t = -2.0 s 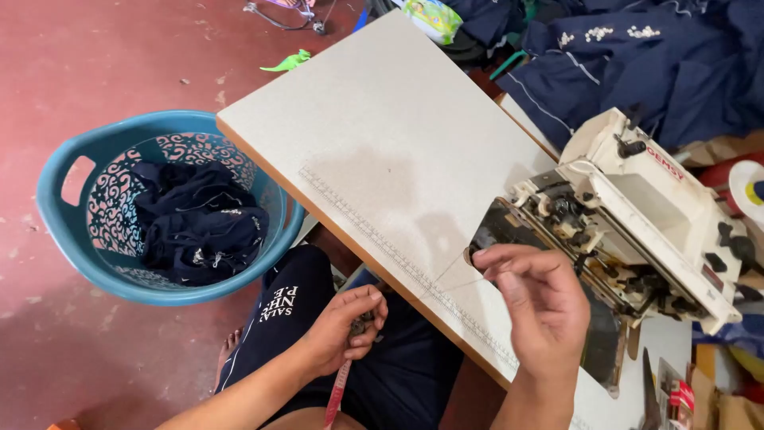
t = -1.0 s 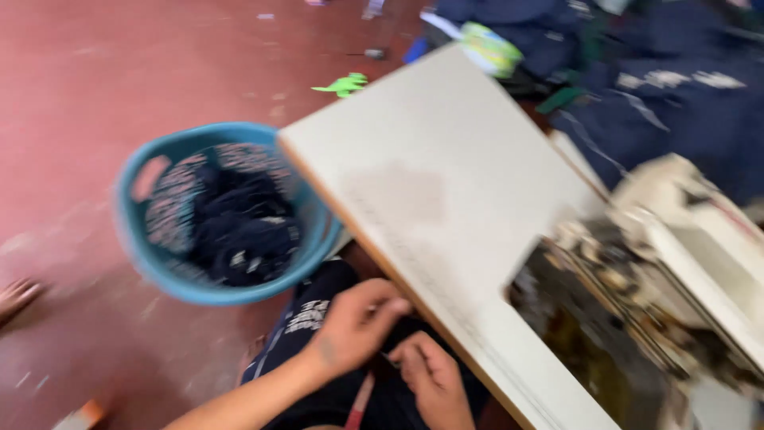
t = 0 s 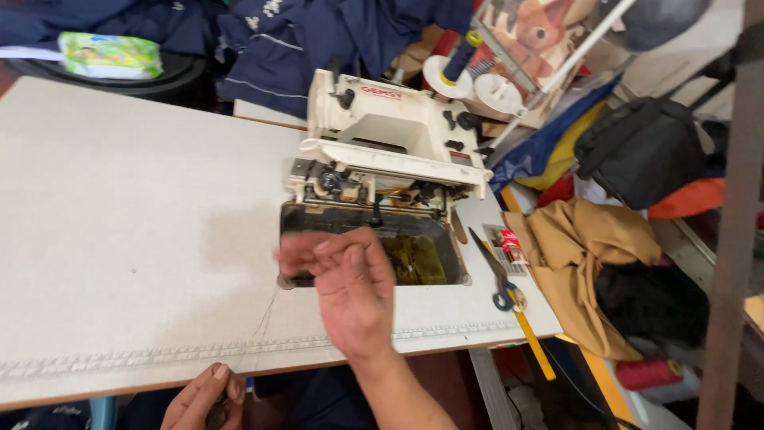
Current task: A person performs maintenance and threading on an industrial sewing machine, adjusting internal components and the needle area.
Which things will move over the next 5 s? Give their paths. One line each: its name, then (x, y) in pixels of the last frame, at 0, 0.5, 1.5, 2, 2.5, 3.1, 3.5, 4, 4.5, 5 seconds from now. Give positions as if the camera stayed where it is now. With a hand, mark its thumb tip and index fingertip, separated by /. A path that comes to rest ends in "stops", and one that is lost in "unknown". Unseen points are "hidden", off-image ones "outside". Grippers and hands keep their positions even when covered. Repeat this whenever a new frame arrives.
small metal bobbin case: (217, 414) (216, 400) (214, 368) (264, 390) (209, 367) (252, 386) (245, 382) (260, 386) (267, 392) (272, 391)
thin dark thread strand: (263, 320) hidden hidden hidden hidden hidden hidden hidden (271, 342) (303, 333)
left hand: (228, 367)/(232, 398) (232, 336)/(219, 331) (225, 328)/(236, 348) (275, 349)/(288, 373) (217, 316)/(225, 360) (256, 333)/(283, 376) (249, 336)/(261, 374) (263, 340)/(296, 350) (270, 339)/(288, 373) (279, 341)/(292, 378)
right hand: (339, 258)/(311, 257) (249, 329)/(235, 341) (261, 343)/(251, 360) (291, 305)/(258, 311) (262, 370)/(254, 368) (273, 332)/(247, 337) (268, 351)/(253, 298) (250, 355)/(246, 362) (292, 326)/(280, 335) (345, 307)/(324, 312)

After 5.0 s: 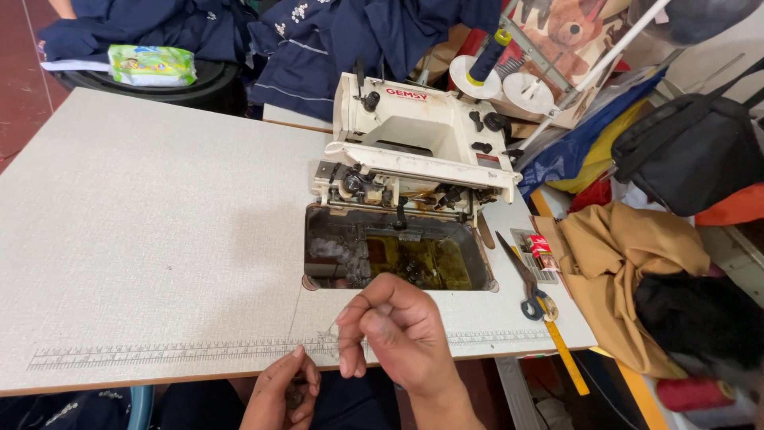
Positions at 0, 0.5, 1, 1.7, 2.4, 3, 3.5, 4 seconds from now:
thin dark thread strand: (325, 338) hidden hidden (356, 314) (312, 368) (357, 309) hidden hidden
left hand: (302, 344)/(314, 381) (259, 331)/(259, 346) (301, 340)/(322, 339) (306, 352)/(313, 388) (297, 343)/(306, 373) (325, 287)/(329, 312) unknown
right hand: (367, 317)/(345, 321) (281, 375)/(279, 367) (307, 342)/(293, 350) (442, 271)/(417, 277) (321, 367)/(311, 380) (369, 283)/(356, 298) unknown

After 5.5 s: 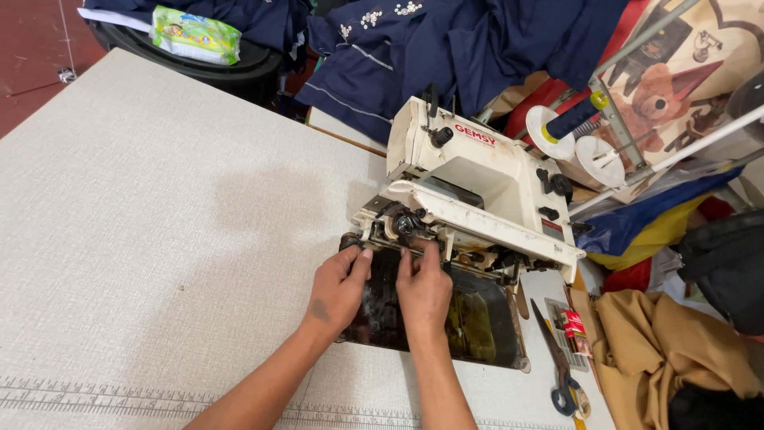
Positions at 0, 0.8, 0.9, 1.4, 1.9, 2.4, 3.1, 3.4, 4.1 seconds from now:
small metal bobbin case: hidden hidden hidden hidden hidden hidden (380, 300) (368, 295) (342, 297)
left hand: (363, 248)/(367, 278) (359, 247)/(365, 275) (358, 246)/(365, 274) (356, 245)/(362, 272) (357, 246)/(363, 273) (360, 242)/(357, 272) (396, 289)/(382, 308) (386, 261)/(373, 284) (360, 254)/(368, 279)
right hand: (410, 253)/(415, 246) (415, 265)/(413, 265) (395, 284)/(396, 286) (414, 251)/(425, 229) (419, 224)/(418, 223) (357, 313)/(365, 324) (374, 308)/(373, 291) (388, 287)/(378, 293) (387, 263)/(376, 268)

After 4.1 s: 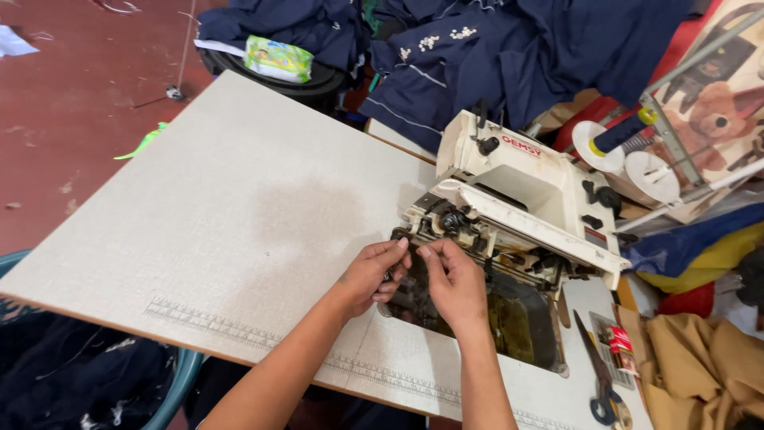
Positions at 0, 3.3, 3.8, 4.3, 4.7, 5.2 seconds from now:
small metal bobbin case: (388, 276) hidden hidden hidden hidden outside
left hand: (406, 241)/(411, 263) outside unknown

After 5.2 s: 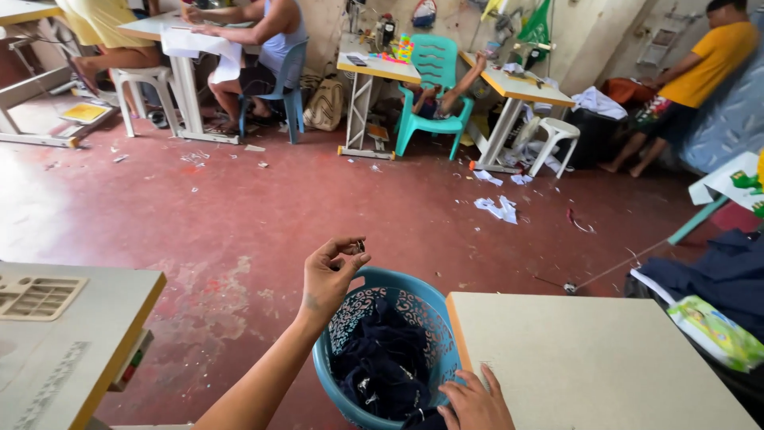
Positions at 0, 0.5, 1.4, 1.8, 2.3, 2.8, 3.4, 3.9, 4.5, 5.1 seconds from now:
small metal bobbin case: (355, 247) (448, 325) hidden hidden (635, 413) (628, 411) hidden hidden (629, 415) (645, 417)
left hand: (367, 255)/(364, 242) (472, 335)/(469, 333) (646, 398)/(629, 406) (644, 403)/(634, 408) (637, 396)/(625, 404) (636, 384)/(622, 401) (637, 405)/(634, 409) (640, 403)/(635, 408) (596, 400)/(616, 384) (643, 418)/(643, 413)
right hand: (441, 408)/(440, 392) (487, 367)/(492, 344) (640, 408)/(640, 406) (644, 414)/(643, 410) (644, 419)/(639, 423) (640, 410)/(639, 416) (646, 410)/(645, 410) (648, 419)/(649, 415) (649, 419)/(661, 410) (646, 422)/(666, 413)

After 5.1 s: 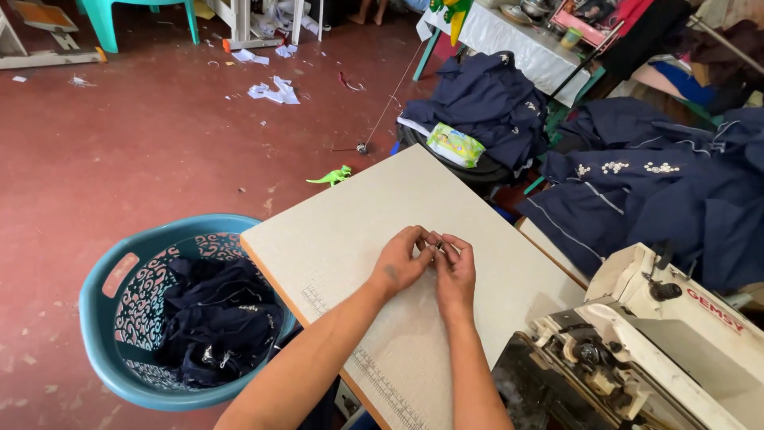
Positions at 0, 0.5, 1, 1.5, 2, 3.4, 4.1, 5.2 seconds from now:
navy garment with white stitching: (217, 322) (217, 322) (217, 322) (217, 322) (217, 322) (217, 322) (208, 318) (122, 318)
left hand: (433, 250)/(432, 246) (431, 255)/(434, 247) (432, 255)/(436, 247) (433, 253)/(436, 247) (424, 253)/(428, 244) (298, 335)/(300, 338) (208, 340)/(206, 341) (89, 204)/(94, 187)
right hand: (436, 251)/(446, 237) (437, 257)/(439, 243) (440, 258)/(442, 245) (437, 252)/(443, 243) (436, 255)/(439, 245) (426, 256)/(429, 246) (418, 258)/(422, 248) (418, 261)/(420, 251)

